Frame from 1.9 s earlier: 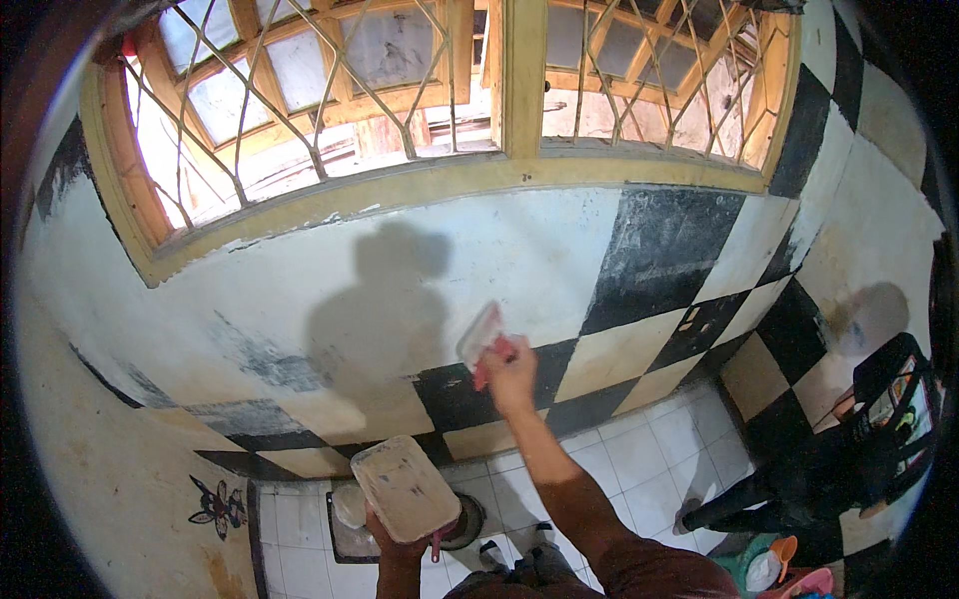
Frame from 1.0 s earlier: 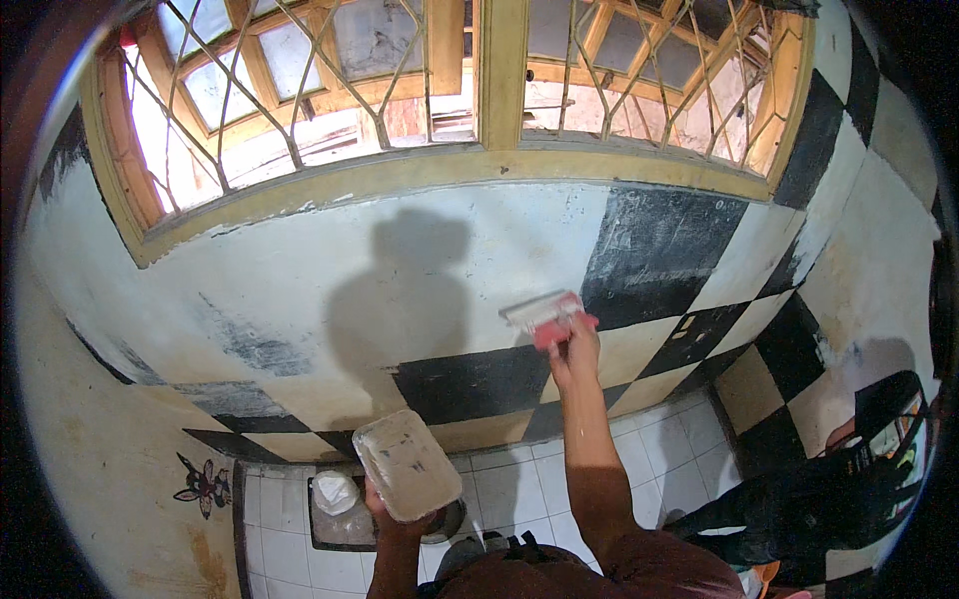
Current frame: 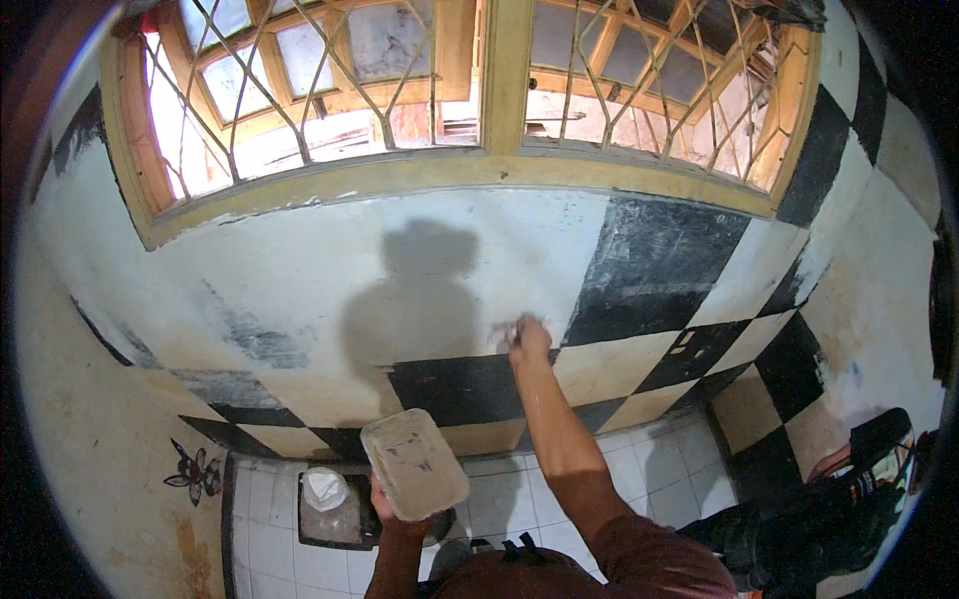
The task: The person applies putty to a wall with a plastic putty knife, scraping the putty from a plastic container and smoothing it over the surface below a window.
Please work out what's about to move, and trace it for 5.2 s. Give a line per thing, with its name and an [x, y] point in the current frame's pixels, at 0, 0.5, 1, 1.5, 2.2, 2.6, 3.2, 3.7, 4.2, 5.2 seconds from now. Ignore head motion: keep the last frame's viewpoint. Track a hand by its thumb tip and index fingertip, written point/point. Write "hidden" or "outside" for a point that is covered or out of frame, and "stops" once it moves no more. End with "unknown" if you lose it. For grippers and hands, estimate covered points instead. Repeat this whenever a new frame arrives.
red plastic putty knife: [509, 331] [565, 344] [414, 344] [542, 314] [474, 334] [486, 380] [386, 369] [473, 313] [440, 349] [444, 407]
rectangular plastic putty container: [415, 464] [400, 472] [376, 481] [398, 473] [386, 480] [373, 484] [360, 475] [352, 472] [351, 470] [401, 402]
left hand: [367, 472]/[392, 446] [356, 479]/[381, 452] [333, 492]/[355, 458] [355, 480]/[378, 452] [341, 491]/[365, 461] [337, 490]/[360, 460] [321, 484]/[342, 457] [313, 479]/[333, 454] [308, 475]/[338, 451] [363, 388]/[391, 374]
right hand: [515, 322]/[518, 323] [547, 360]/[551, 356] [405, 369]/[413, 370] [552, 308]/[552, 305] [451, 350]/[456, 347] [485, 395]/[490, 398] [394, 391]/[398, 388] [485, 312]/[486, 311] [429, 364]/[434, 361] [466, 390]/[463, 391]

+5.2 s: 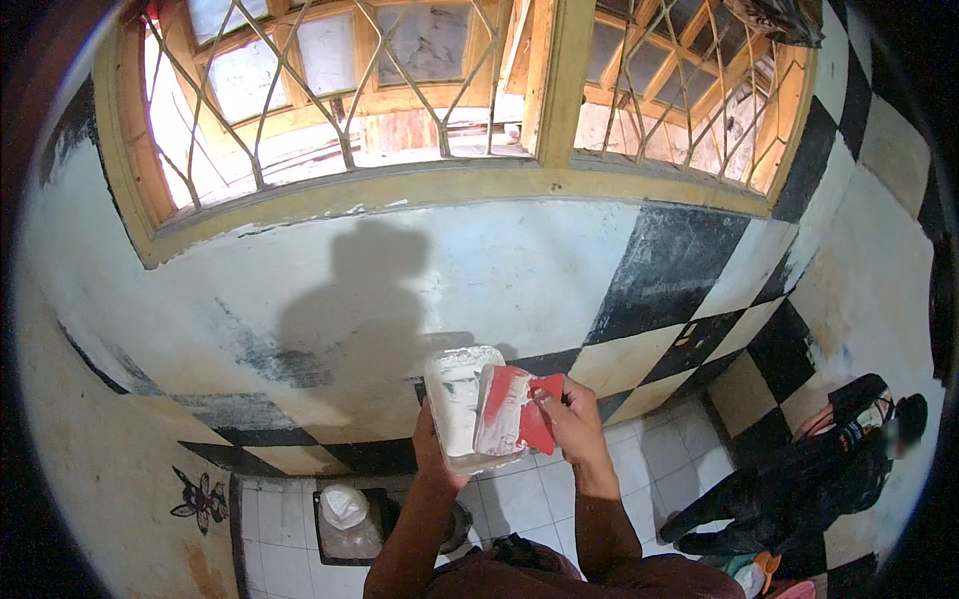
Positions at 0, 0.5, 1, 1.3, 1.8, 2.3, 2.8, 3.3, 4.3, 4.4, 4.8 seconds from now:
red plastic putty knife: [517, 410] [517, 390] [505, 386] [506, 394] [499, 410] [506, 411] [506, 402] [494, 406] [520, 418] [514, 420] [537, 390]
rectangular plastic putty container: [474, 409] [481, 405] [478, 402] [474, 401] [478, 409] [481, 412] [478, 415] [481, 420] [468, 421] [466, 423] [439, 429]
left hand: [433, 398]/[461, 381] [437, 392]/[466, 376] [433, 390]/[462, 375] [433, 388]/[461, 373] [445, 394]/[471, 381] [442, 397]/[469, 383] [439, 401]/[464, 385] [436, 404]/[469, 388] [432, 412]/[461, 393] [430, 416]/[456, 397] [402, 433]/[424, 413]
right hand: [539, 392]/[535, 393] [518, 369]/[523, 369] [506, 367]/[511, 369] [506, 370]/[510, 375] [501, 383]/[499, 388] [509, 385]/[509, 394] [506, 378]/[510, 385] [498, 387]/[496, 386] [540, 398]/[531, 398] [540, 410]/[530, 403] [556, 395]/[552, 390]

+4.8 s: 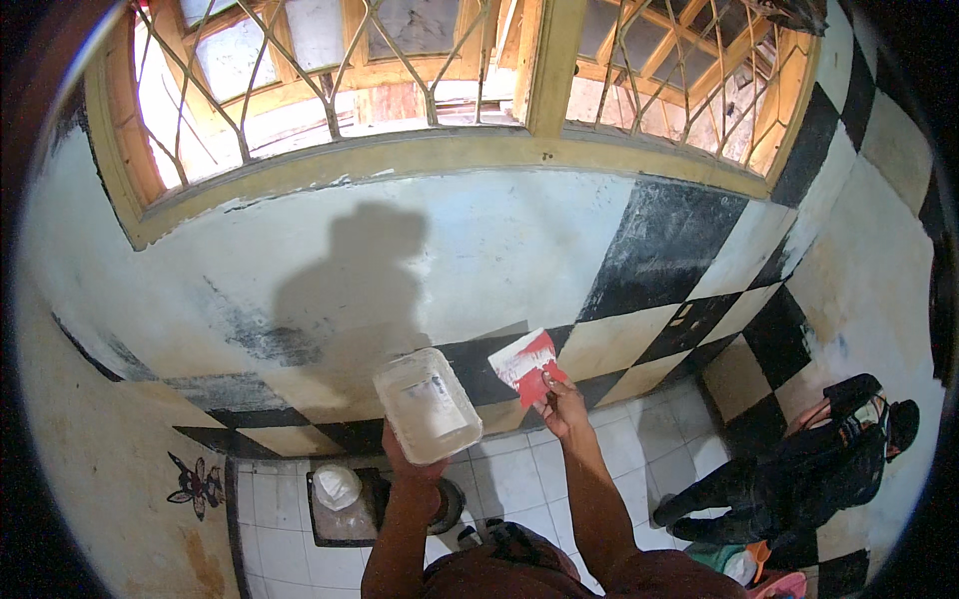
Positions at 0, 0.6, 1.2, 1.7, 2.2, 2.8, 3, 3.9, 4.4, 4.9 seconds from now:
red plastic putty knife: [527, 367] [505, 343] [497, 362] [477, 334] [521, 333] [550, 311] [568, 339] [567, 328] [537, 311] [543, 316]
rectangular plastic putty container: [427, 406] [382, 455] [391, 460] [378, 471] [379, 470] [390, 469] [388, 472] [404, 466] [399, 470] [397, 475]
left hand: [389, 410]/[412, 389] [412, 476]/[381, 444] [389, 489]/[378, 446] [360, 485]/[370, 457] [353, 480]/[370, 453] [349, 483]/[374, 452] [349, 484]/[373, 455] [357, 479]/[385, 452] [365, 478]/[386, 454] [386, 488]/[388, 461]
right hand: [547, 372]/[543, 367] [515, 332]/[516, 331] [507, 364]/[506, 357] [481, 336]/[482, 329] [525, 329]/[527, 325] [560, 310]/[562, 309] [578, 338]/[579, 335] [571, 323]/[569, 321] [547, 311]/[552, 313] [555, 314]/[558, 316]

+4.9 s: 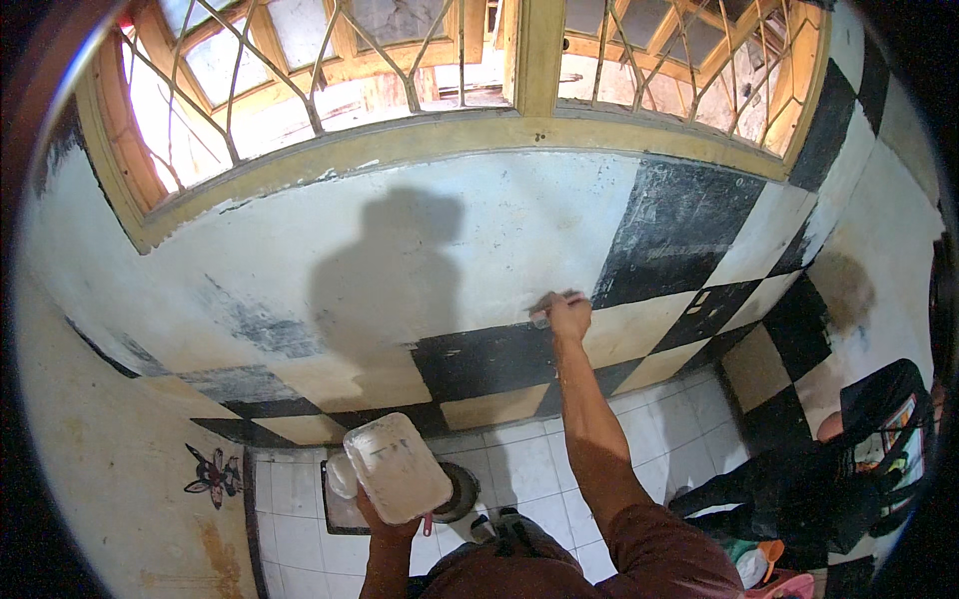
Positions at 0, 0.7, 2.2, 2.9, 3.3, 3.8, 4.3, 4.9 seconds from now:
red plastic putty knife: [551, 304] [573, 309] [479, 362] [444, 337] [502, 354] [556, 320] [453, 362] [466, 316]
rectangular plastic putty container: [397, 467] [381, 480] [386, 477] [369, 487] [376, 484] [371, 492] [376, 481] [371, 491]
left hand: [385, 480]/[389, 453] [373, 497]/[370, 468] [367, 486]/[375, 461] [367, 502]/[358, 477] [378, 492]/[368, 469] [382, 502]/[361, 477] [397, 495]/[371, 470] [369, 506]/[353, 477]
right hand: [564, 302]/[567, 303] [562, 322]/[572, 313] [485, 359]/[482, 357] [461, 324]/[452, 327] [506, 350]/[499, 353] [541, 332]/[548, 333] [462, 383]/[464, 378] [447, 326]/[457, 322]

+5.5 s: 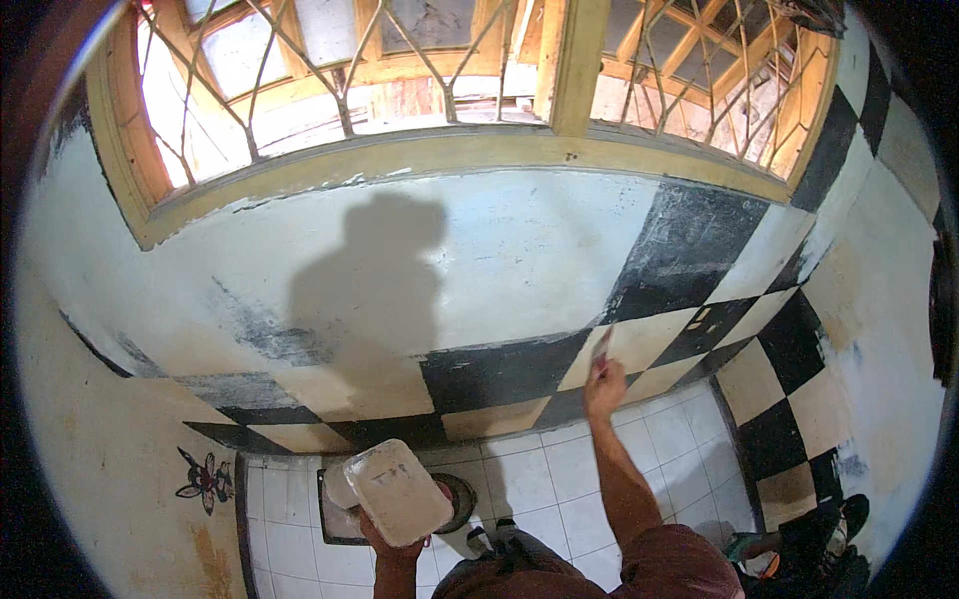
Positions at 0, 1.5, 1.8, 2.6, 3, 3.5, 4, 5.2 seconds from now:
red plastic putty knife: [602, 350] [402, 350] [456, 371] [534, 406] [516, 398] [530, 402] [512, 387] [540, 356]
rectangular plastic putty container: [399, 491] [397, 518] [409, 498] [495, 405] [510, 397] [501, 393] [503, 405] [470, 399]
left hand: [408, 513]/[389, 480] [359, 532]/[378, 500] [366, 511]/[389, 483] [456, 393]/[484, 378] [473, 376]/[504, 365] [466, 376]/[495, 364] [462, 387]/[493, 374] [430, 395]/[455, 378]
right hand: [592, 367]/[594, 365] [381, 366]/[389, 359] [454, 391]/[455, 381] [561, 388]/[551, 388] [533, 382]/[524, 379] [542, 385]/[534, 382] [531, 380]/[529, 377] [565, 365]/[557, 360]

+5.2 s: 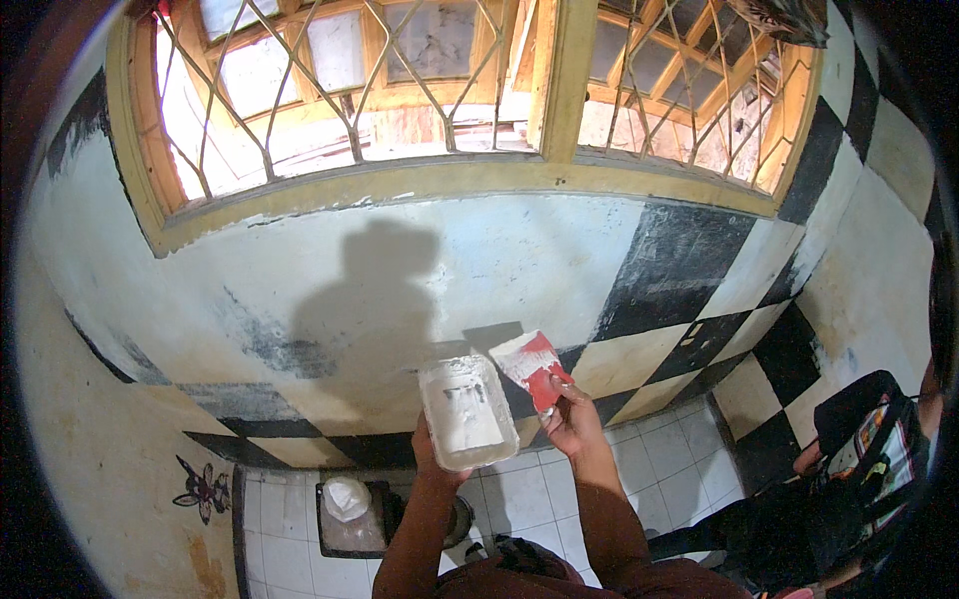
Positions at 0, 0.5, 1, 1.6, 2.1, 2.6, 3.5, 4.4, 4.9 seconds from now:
red plastic putty knife: [533, 370] [564, 338] [569, 377] [557, 335] [569, 381] [571, 348] [518, 365] [572, 367] [549, 373]
rectangular plastic putty container: [468, 410] [441, 454] [422, 488] [423, 493] [446, 484] [466, 480] [435, 482] [421, 477] [421, 480]
left hand: [429, 406]/[453, 390] [399, 451]/[424, 435] [382, 487]/[411, 470] [389, 493]/[416, 472] [423, 487]/[433, 468] [434, 487]/[455, 465] [404, 486]/[427, 465] [391, 480]/[411, 460] [390, 480]/[411, 461]
right hand: [557, 377]/[550, 373] [579, 349]/[575, 351] [578, 376]/[576, 378] [583, 324]/[579, 330] [575, 382]/[575, 381] [577, 348]/[573, 347] [529, 367]/[525, 359] [583, 362]/[578, 361] [558, 373]/[557, 368]

